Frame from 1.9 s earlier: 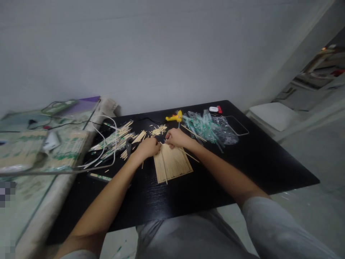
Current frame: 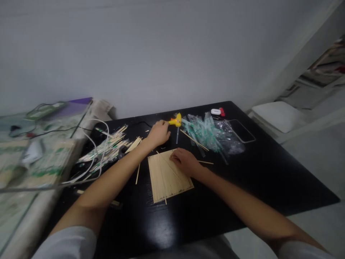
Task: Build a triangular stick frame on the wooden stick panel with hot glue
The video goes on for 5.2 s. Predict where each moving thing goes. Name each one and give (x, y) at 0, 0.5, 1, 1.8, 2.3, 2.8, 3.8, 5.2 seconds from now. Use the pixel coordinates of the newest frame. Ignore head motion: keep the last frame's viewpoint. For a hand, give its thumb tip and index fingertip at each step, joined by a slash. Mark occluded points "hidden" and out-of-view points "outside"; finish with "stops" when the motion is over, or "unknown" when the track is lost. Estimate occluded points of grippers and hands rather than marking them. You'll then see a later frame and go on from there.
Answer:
yellow hot glue gun: (176, 121) (177, 118) (160, 114) (131, 112) (126, 117) (123, 114) (116, 106) (108, 111)
thin wooden stick: (201, 161) (200, 160) (201, 160) hidden hidden (186, 129) (170, 115) (158, 139)
left hand: (169, 132)/(169, 125) (170, 126)/(172, 120) (162, 123)/(161, 120) (141, 124)/(141, 125) (136, 129)/(137, 131) unknown
right hand: (172, 158)/(172, 160) (174, 158)/(173, 161) (174, 156)/(173, 158) (200, 130)/(198, 128) (216, 126)/(217, 128) (195, 92)/(190, 121) (184, 98)/(183, 113) (158, 136)/(158, 141)

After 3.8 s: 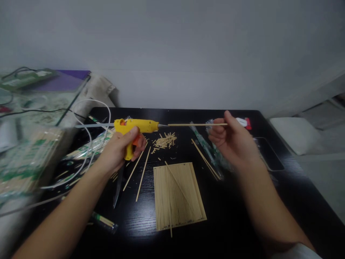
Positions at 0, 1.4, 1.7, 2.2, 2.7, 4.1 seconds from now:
yellow hot glue gun: (135, 129) (121, 122) (127, 123) (136, 127) (143, 135) (154, 145)
thin wooden stick: (197, 124) (173, 158) (173, 159) (169, 161) (162, 158) hidden
thin wooden stick: (180, 186) (180, 186) (180, 186) (180, 186) (180, 186) (169, 172)
left hand: (139, 127)/(138, 147) (134, 121)/(135, 131) (136, 122)/(139, 134) (147, 131)/(148, 140) (160, 144)/(157, 148) (170, 157)/(159, 151)
right hand: (227, 107)/(216, 126) (176, 153)/(175, 159) (172, 157)/(171, 162) (166, 160)/(165, 163) (158, 162)/(159, 167) (174, 177)/(177, 181)

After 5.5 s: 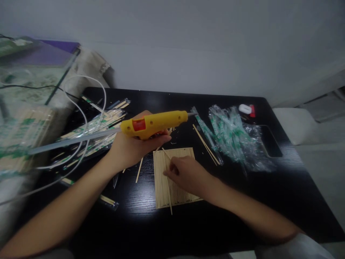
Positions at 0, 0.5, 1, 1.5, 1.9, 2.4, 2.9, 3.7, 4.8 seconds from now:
yellow hot glue gun: (153, 124) (154, 124) (154, 124) (153, 122) (153, 121) (152, 120) (148, 122) (145, 121) (144, 122)
thin wooden stick: (168, 183) (169, 189) (181, 201) hidden hidden hidden (213, 113) (203, 121) (201, 124)
thin wooden stick: (168, 158) (168, 158) (168, 158) (171, 158) (170, 165) (173, 165) (211, 114) (206, 120) (202, 124)
left hand: (169, 137)/(160, 130) (170, 137)/(161, 130) (169, 136)/(160, 129) (168, 135)/(160, 129) (169, 135)/(160, 128) (167, 134)/(158, 128) (165, 132)/(155, 128) (163, 131)/(154, 130) (163, 131)/(154, 130)
right hand: (166, 171)/(172, 172) (168, 176)/(169, 179) (172, 182)/(172, 183) (177, 161)/(178, 164) (177, 166)/(177, 168) (188, 170)/(180, 173) (206, 118)/(204, 116) (193, 126)/(194, 127) (192, 127)/(192, 126)

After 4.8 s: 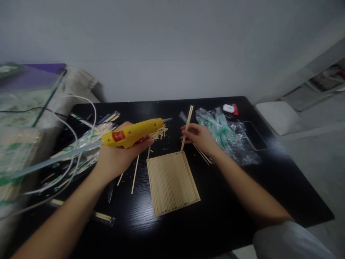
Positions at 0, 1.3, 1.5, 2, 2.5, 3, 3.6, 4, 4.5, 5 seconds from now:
yellow hot glue gun: (132, 133) (131, 134) (132, 134) (133, 135) (134, 136) (132, 132) (151, 127) (150, 123) (149, 122) (167, 136)
thin wooden stick: (187, 128) (182, 137) (184, 136) (183, 138) (183, 138) (180, 137) (196, 121) (187, 131) (184, 130) (196, 130)
left hand: (151, 139)/(142, 139) (152, 139)/(143, 138) (152, 140)/(144, 139) (154, 141)/(146, 139) (152, 142)/(144, 138) (150, 138)/(145, 137) (158, 129)/(156, 135) (157, 126)/(155, 130) (155, 122)/(154, 129) (170, 142)/(161, 149)
right hand: (181, 132)/(182, 130) (177, 145)/(181, 144) (179, 147)/(183, 145) (179, 147)/(184, 146) (179, 146)/(183, 145) (178, 147)/(177, 148) (191, 128)/(190, 128) (181, 126)/(179, 131) (180, 123)/(179, 129) (191, 125)/(188, 139)

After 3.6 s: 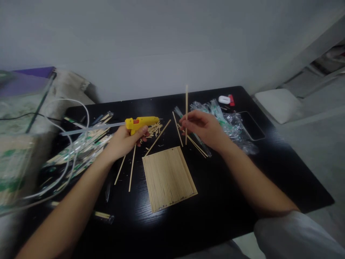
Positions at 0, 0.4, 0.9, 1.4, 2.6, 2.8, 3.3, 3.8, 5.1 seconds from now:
yellow hot glue gun: (140, 124) (139, 121) (139, 119) (158, 132) (161, 132) (160, 131) (131, 114) (132, 113) (136, 117)
thin wooden stick: (187, 115) (180, 126) (178, 125) (185, 124) (186, 124) (186, 124) (184, 125) stops
left hand: (149, 126)/(149, 132) (148, 123)/(148, 128) (147, 120)/(147, 126) (164, 139)/(156, 146) (168, 139)/(164, 143) (166, 138)/(159, 143) (136, 117)/(128, 132) (134, 112)/(131, 123) unknown
right hand: (181, 123)/(182, 123) (175, 121)/(173, 127) (173, 118)/(172, 125) (179, 119)/(177, 134) (178, 120)/(176, 132) (177, 120)/(176, 132) (176, 120)/(174, 133) (175, 121)/(170, 132) (178, 118)/(169, 127)

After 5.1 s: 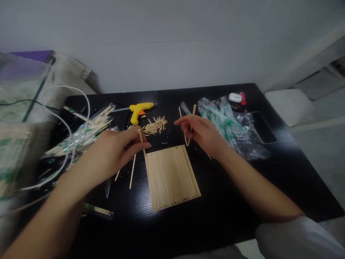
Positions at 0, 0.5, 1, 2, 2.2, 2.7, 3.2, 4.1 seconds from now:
thin wooden stick: hidden (142, 146) (142, 143) (143, 144) (143, 144) (147, 143) (150, 142) (150, 141)
thin wooden stick: (191, 126) (185, 128) (183, 130) (182, 132) (182, 134) (180, 137) (177, 137) (180, 136)
right hand: (188, 115)/(176, 124) (186, 122)/(178, 123) (182, 127)/(177, 131) (181, 133)/(177, 135) (181, 134)/(179, 136) (179, 136)/(177, 140) (177, 137)/(174, 140) (179, 134)/(177, 136)

